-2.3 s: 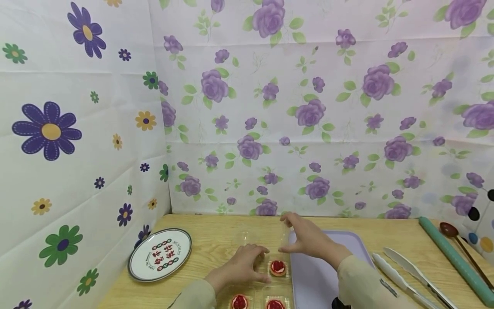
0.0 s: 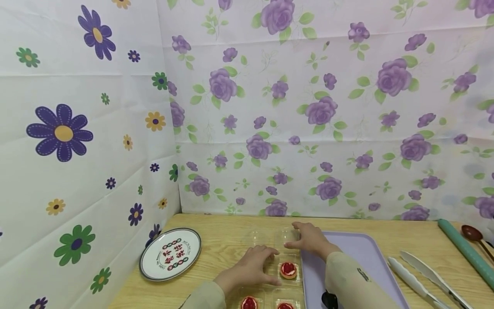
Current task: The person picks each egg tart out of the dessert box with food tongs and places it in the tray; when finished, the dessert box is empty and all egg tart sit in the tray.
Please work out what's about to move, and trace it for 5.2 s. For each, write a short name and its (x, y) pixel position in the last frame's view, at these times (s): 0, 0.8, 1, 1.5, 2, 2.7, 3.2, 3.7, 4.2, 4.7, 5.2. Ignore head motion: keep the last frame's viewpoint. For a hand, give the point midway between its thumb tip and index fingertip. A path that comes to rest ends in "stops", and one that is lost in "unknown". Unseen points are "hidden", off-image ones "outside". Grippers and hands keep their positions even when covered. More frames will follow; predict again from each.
left hand: (277, 265) (277, 265) (276, 263) (273, 254) (273, 262) (275, 287) (275, 295) (274, 296) (276, 298) stops
right hand: (285, 233) (286, 232) (287, 230) (292, 220) (304, 223) (336, 254) (358, 272) (375, 278) (404, 274) (425, 276) (436, 292)

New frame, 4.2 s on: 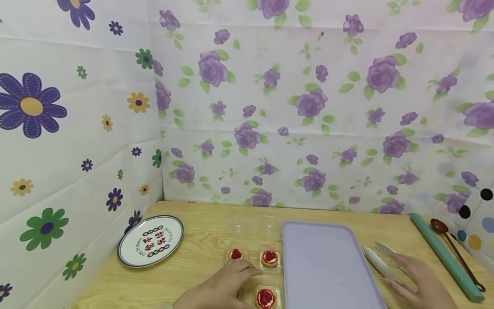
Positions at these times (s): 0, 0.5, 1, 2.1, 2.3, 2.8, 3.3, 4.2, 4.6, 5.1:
white-tipped metal food tongs: (404, 274) (404, 274) (404, 274) (424, 279) (421, 276) (401, 269) (381, 276) (336, 279) (319, 274) (304, 274)
right hand: (378, 263) (396, 265) (405, 279) (413, 277) (415, 272) (393, 268) (365, 274) (324, 274) (308, 271) (300, 272)

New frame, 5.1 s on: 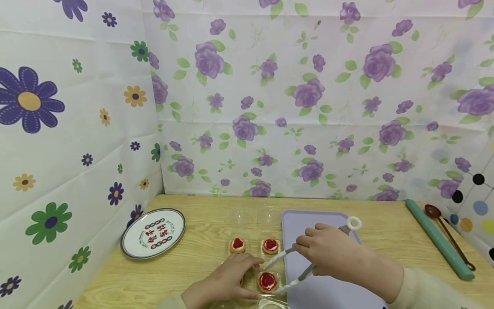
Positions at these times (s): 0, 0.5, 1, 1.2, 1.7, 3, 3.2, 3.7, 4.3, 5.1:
white-tipped metal food tongs: (304, 257) (305, 261) (308, 261) (311, 259) (317, 257) (368, 263) (372, 264) (375, 273) (374, 276) (373, 281)
egg tart with red topping: (268, 282) (268, 282) (269, 280) (270, 276) (274, 270) (314, 267) (317, 269) (322, 278) stops
right hand: (300, 259) (300, 263) (301, 264) (303, 262) (308, 259) (355, 267) (358, 269) (362, 275) stops

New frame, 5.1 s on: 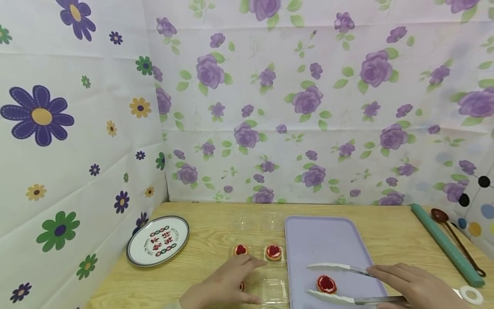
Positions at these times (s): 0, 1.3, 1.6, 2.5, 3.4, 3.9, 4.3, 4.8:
white-tipped metal food tongs: (377, 287) (311, 272) (299, 272) (275, 273) (269, 270) (270, 270) (272, 271) (272, 276)
left hand: (261, 277) (222, 278) stops
right hand: (364, 284) (303, 271) (290, 270) (268, 275) (266, 274) (265, 273) (267, 275) (266, 279)

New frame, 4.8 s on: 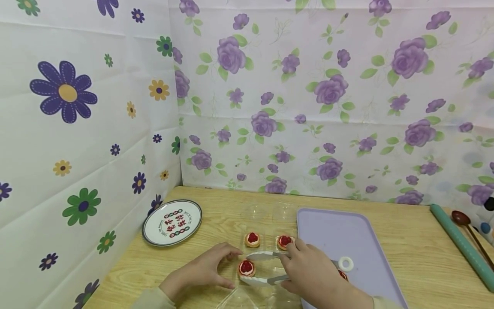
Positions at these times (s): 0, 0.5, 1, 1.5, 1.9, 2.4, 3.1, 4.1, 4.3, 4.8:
white-tipped metal food tongs: (286, 267) (285, 270) (284, 273) (283, 272) (284, 270) (291, 266) (334, 260) (362, 279) (361, 283) (360, 288)
egg tart with red topping: (246, 270) (246, 269) (247, 269) (248, 270) (248, 270) (249, 260) (276, 239) (310, 257) (310, 263) (311, 274)
right hand: (280, 270) (277, 272) (279, 275) (280, 278) (280, 276) (284, 270) (324, 263) (361, 284) (361, 286) (360, 290)

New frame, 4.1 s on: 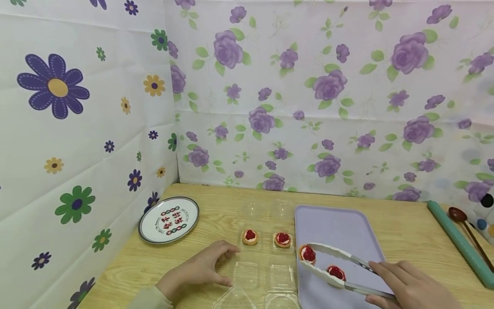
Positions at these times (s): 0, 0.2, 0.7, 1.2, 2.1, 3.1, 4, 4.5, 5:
white-tipped metal food tongs: (360, 276) (359, 280) (358, 286) (364, 285) (364, 246) (324, 231) (317, 229) stops
egg tart with red topping: (308, 255) (308, 261) (308, 271) stops
left hand: (235, 263) (235, 263) (235, 263) (235, 263) (245, 240) (272, 233) stops
right hand: (358, 281) (359, 284) (357, 287) (368, 283) (357, 247) (324, 236) (315, 234) stops

